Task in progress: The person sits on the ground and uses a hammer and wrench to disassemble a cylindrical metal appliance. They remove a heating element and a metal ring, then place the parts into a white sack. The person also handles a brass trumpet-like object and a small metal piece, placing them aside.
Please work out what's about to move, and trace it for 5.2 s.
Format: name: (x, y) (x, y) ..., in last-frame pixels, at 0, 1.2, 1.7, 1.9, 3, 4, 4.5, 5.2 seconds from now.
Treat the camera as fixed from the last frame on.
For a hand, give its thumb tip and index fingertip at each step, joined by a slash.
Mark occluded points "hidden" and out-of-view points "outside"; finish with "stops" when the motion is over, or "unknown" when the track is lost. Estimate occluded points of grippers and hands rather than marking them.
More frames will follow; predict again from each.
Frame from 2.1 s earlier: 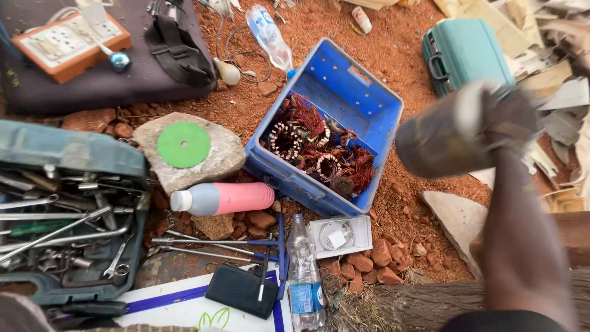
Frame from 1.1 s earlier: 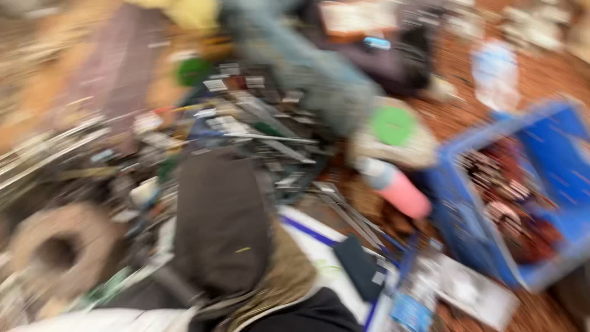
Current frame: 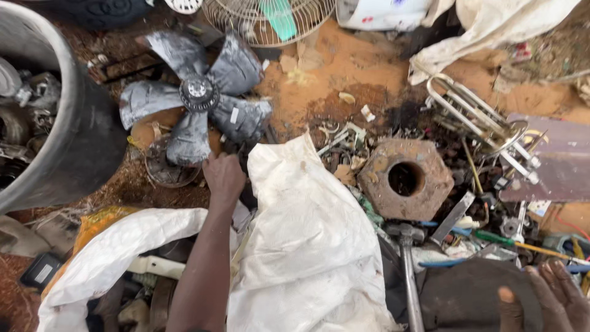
dark brown rag: hidden (339, 162) (337, 161) (240, 138) (230, 144) stops
looped heating element with round flange: (484, 127) (484, 127) (484, 127) (484, 127) (440, 136) (399, 181) (401, 170) (411, 171)
left hand: (234, 162)/(233, 159) (339, 204)/(341, 165) (293, 146)/(297, 140) (198, 129)/(189, 125) (331, 188)/(326, 168) (435, 168)/(418, 164) (446, 157)/(418, 161) (444, 152)/(420, 153)
right hand: (509, 290)/(537, 275) (371, 171)/(354, 154) (309, 184)/(308, 182) (357, 229)/(364, 207) (470, 194)/(469, 200) (460, 226)/(445, 218) (405, 227)/(444, 217) (427, 214)/(448, 217)

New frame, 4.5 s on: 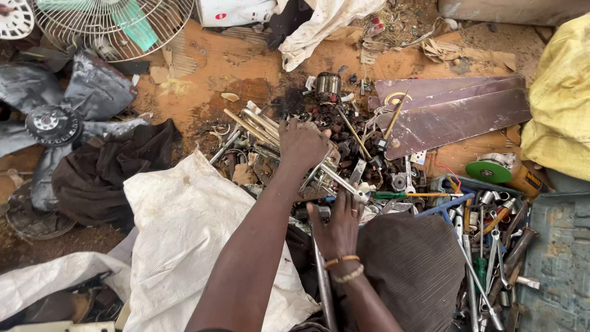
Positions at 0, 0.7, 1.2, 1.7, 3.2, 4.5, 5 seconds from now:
looped heating element with round flange: (297, 155) (303, 152) (298, 152) (288, 154) (276, 152) (268, 146) (270, 147)
left hand: (328, 133)/(311, 142) (327, 129)/(312, 135) (310, 118)/(308, 117) (270, 151)/(263, 149) (274, 152)/(264, 145) (266, 140)/(254, 131) (264, 141)/(249, 132)
right hand: (309, 207)/(341, 188) (323, 190)/(341, 187) (322, 195)/(343, 184) (334, 188)/(354, 184) (346, 166)/(352, 155) (324, 192)/(345, 177) (307, 188)/(330, 176)

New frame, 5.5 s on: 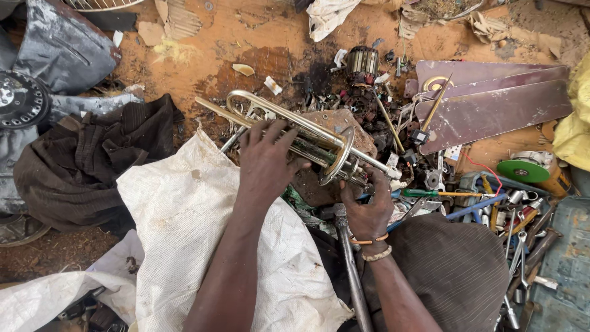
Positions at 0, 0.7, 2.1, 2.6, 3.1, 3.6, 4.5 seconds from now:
looped heating element with round flange: (304, 140) (295, 136) (342, 134) (339, 129) (341, 124) (337, 124) (328, 127)
left hand: (308, 165)/(290, 129) (301, 154)/(300, 131) (349, 151)/(329, 131) (335, 140)/(316, 119) (334, 157)/(317, 111) (327, 148)/(316, 116) (332, 146)/(316, 118)
right hand: (343, 185)/(369, 170) (320, 158)/(323, 123) (343, 174)/(343, 147) (352, 160)/(362, 138) (347, 155)/(353, 139) (342, 158)/(350, 141) (347, 153)/(350, 142)

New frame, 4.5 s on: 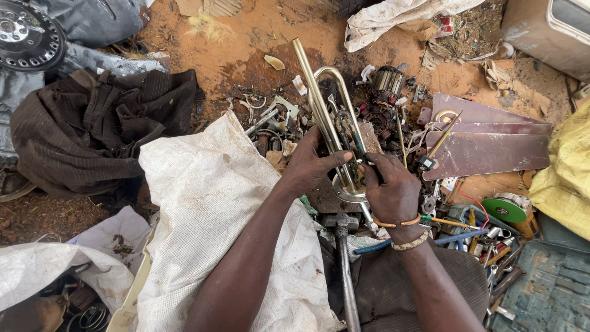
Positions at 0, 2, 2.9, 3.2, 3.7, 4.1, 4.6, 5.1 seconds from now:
dark brown rag: (100, 131) (100, 131) (100, 131) (119, 110) (123, 62) (317, 170) (293, 88) (334, 128)
looped heating element with round flange: (341, 136) (491, 89) (480, 23) stops
left hand: (352, 157)/(336, 126) (300, 120)/(310, 110) (247, 109)/(209, 66) (86, 136)/(65, 125) (85, 29)/(75, 10) (335, 172)/(319, 142) (289, 51)/(281, 34) (344, 143)/(347, 135)
right hand: (363, 166)/(368, 156) (456, 161)/(459, 151) (462, 245)/(463, 216) (456, 259)/(452, 225) (454, 276)/(441, 235) (428, 256)/(409, 226) (410, 248)/(396, 224) (411, 249)/(393, 226)

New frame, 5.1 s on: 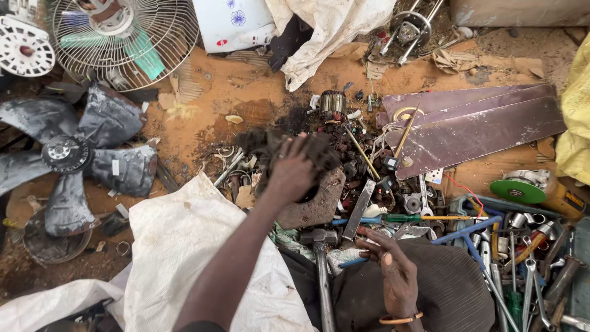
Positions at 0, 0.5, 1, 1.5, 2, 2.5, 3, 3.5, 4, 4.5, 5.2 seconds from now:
dark brown rag: (295, 155) (244, 155) (207, 131) (378, 199) (362, 172) (380, 195) (392, 198) (403, 185) (378, 188) (333, 148) (339, 147)
left hand: (312, 166)/(316, 158) (247, 169)/(243, 163) (205, 128)/(201, 123) (429, 242)/(417, 205) (391, 168)/(383, 163) (433, 195)/(427, 180) (439, 239)/(419, 193) (422, 191)/(409, 168) (398, 198)/(380, 180) (355, 149)/(341, 139) (354, 122)/(339, 109)
right hand: (384, 251)/(369, 233) (373, 255)/(361, 237) (379, 246)/(366, 226) (421, 200)/(408, 184) (450, 208)/(391, 181) (411, 204)/(388, 187) (425, 201)/(416, 181) (459, 216)/(409, 183) (439, 198)/(388, 176) (465, 216)/(396, 187) (456, 214)/(400, 189)

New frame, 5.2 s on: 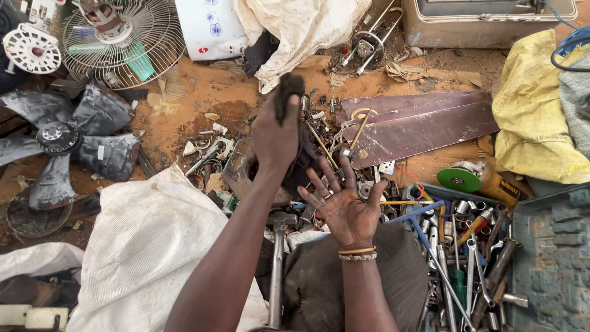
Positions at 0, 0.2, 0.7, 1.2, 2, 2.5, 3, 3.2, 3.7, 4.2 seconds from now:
dark brown rag: (295, 134) (343, 172) (321, 161) (79, 134) (88, 151) (88, 151) (88, 151) (88, 151) (88, 151) (101, 120)
thin brass rod with black head: (358, 134) (358, 134) (358, 134) (358, 134) (317, 149) (288, 202) (271, 183) (265, 180) (257, 188) (257, 188)
left hand: (298, 104)/(289, 96) (345, 169)/(327, 144) (317, 162)/(307, 145) (121, 138)/(106, 130) (245, 174)/(240, 157) (275, 208)/(286, 190) (264, 191)/(267, 184) (258, 185)/(264, 174) (167, 154)/(163, 145) (88, 124)/(80, 122)
right hand: (385, 183)/(336, 159) (371, 180)/(340, 161) (364, 185)/(318, 175) (375, 185)/(369, 182) (341, 165)/(344, 151) (304, 207)/(307, 189) (344, 194)/(299, 187) (341, 197)/(302, 188) (356, 213)/(328, 209) (341, 201)/(312, 194)

